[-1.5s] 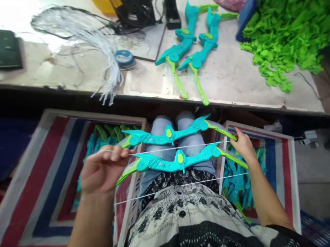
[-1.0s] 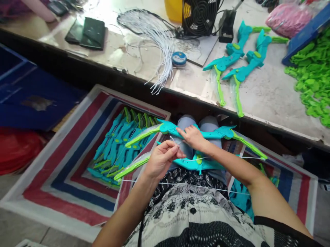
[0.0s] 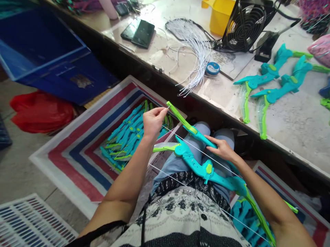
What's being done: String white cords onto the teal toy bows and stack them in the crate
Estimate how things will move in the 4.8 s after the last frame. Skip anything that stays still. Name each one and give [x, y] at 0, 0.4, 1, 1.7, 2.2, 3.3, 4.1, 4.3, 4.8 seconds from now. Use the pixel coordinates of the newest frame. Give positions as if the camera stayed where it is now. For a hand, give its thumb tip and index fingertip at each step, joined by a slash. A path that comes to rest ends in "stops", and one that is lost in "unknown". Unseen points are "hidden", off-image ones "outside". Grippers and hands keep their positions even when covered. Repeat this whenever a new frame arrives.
teal and green toy bow: [217, 148] [216, 148] [212, 153] [206, 153] [210, 153] [214, 154] [218, 156] stops
white cord: [207, 155] [207, 153] [190, 158] [175, 144] [149, 126] [160, 137] [175, 155] stops
left hand: [168, 109]/[168, 110] [169, 107]/[168, 107] [163, 117]/[162, 115] [160, 120]/[164, 122] [152, 118]/[152, 120] [163, 122]/[161, 125] [161, 132]/[165, 132] [160, 132]/[163, 134] [161, 128]/[161, 131]
right hand: [208, 147]/[203, 136] [207, 147]/[203, 136] [169, 114]/[164, 109] [172, 88]/[172, 94] [156, 119]/[155, 122] [163, 120]/[161, 123] [163, 128]/[161, 130] [161, 131]/[156, 129] [159, 128]/[161, 131]

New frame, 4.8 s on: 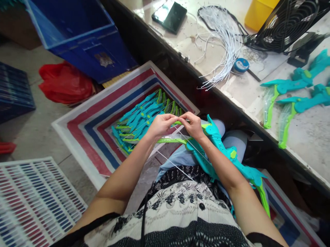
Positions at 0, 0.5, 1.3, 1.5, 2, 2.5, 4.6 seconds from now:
teal and green toy bow: [232, 156] [232, 156] [229, 157] [229, 155] [213, 161] [212, 160] [96, 119]
teal and green toy bow: [214, 173] [214, 173] [214, 173] [222, 169] [206, 172] [205, 165] [94, 123]
white cord: [192, 145] [191, 143] [213, 162] [213, 162] [220, 140] [223, 145] [81, 109]
left hand: [180, 118]/[178, 121] [180, 117]/[180, 121] [185, 166]/[191, 163] [208, 156]/[215, 155] [200, 157]/[207, 147] [207, 152]/[209, 151] [92, 124]/[88, 120]
right hand: [178, 117]/[178, 121] [181, 117]/[180, 120] [221, 158]/[228, 145] [225, 156]/[224, 145] [215, 159]/[211, 158] [233, 144]/[230, 141] [174, 74]/[175, 46]

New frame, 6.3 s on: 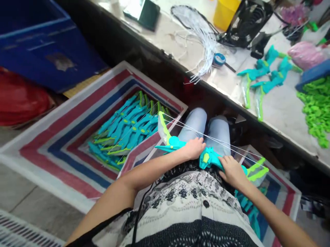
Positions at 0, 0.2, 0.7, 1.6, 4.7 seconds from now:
teal and green toy bow: [209, 156] [207, 146] [197, 130] [192, 133] [96, 156]
teal and green toy bow: [205, 159] [212, 153] stops
white cord: [211, 138] [221, 138] [218, 135] [219, 134] hidden
left hand: [198, 150]/[202, 146] [192, 150]/[200, 136] [196, 121]/[192, 114] [192, 117]/[190, 112] [105, 155]/[105, 156]
right hand: [219, 167]/[216, 158] [230, 162]/[223, 154] [241, 139]/[237, 132] [254, 148]/[246, 139] [212, 129]/[214, 122]

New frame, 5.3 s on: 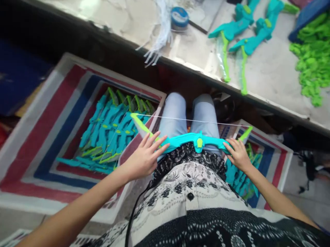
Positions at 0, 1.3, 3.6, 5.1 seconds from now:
teal and green toy bow: [199, 142] [196, 98] hidden [87, 172]
teal and green toy bow: [244, 12] [244, 12] [244, 12] [242, 63]
teal and green toy bow: [265, 26] [265, 26] [265, 26] [269, 41]
left hand: [157, 155]/[169, 144] [160, 94]/[149, 77] unknown
right hand: [226, 153]/[223, 143] [241, 117]/[241, 106] [214, 90]/[211, 90] [255, 85]/[243, 73]

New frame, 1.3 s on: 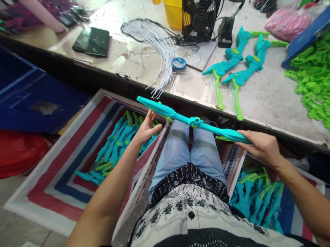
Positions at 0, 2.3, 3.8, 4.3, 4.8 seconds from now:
teal and green toy bow: [195, 122] hidden [96, 188] stops
teal and green toy bow: [235, 54] [235, 54] [227, 99] [193, 142] [193, 163]
teal and green toy bow: [255, 62] [255, 62] [250, 80] [205, 131] [206, 132]
right hand: [237, 144]/[236, 133] [207, 118]/[206, 117] [237, 121]/[228, 108] [209, 145]/[198, 139] [203, 170]/[198, 161]

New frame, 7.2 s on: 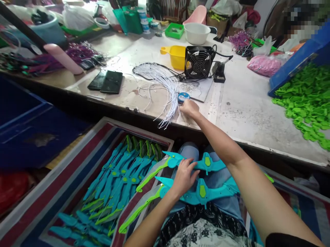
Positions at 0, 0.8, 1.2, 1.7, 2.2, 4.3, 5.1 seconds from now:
white cord: hidden [167, 100] [180, 103] [243, 127] [279, 162] [214, 205] [214, 205]
white cord: hidden [169, 100] [182, 104] [246, 129] [285, 164] [254, 156] [255, 151]
left hand: [196, 169]/[197, 163] [163, 100]/[161, 100] [184, 90]/[181, 93] [248, 113]/[248, 116] [295, 147]/[289, 150] [197, 200]/[192, 193] [256, 185]/[256, 186]
right hand: [180, 108]/[182, 107] [181, 101]/[179, 104] [187, 103]/[188, 108] [248, 137]/[242, 136] [283, 178]/[272, 176] [288, 206]/[280, 202] [279, 187]/[274, 185]

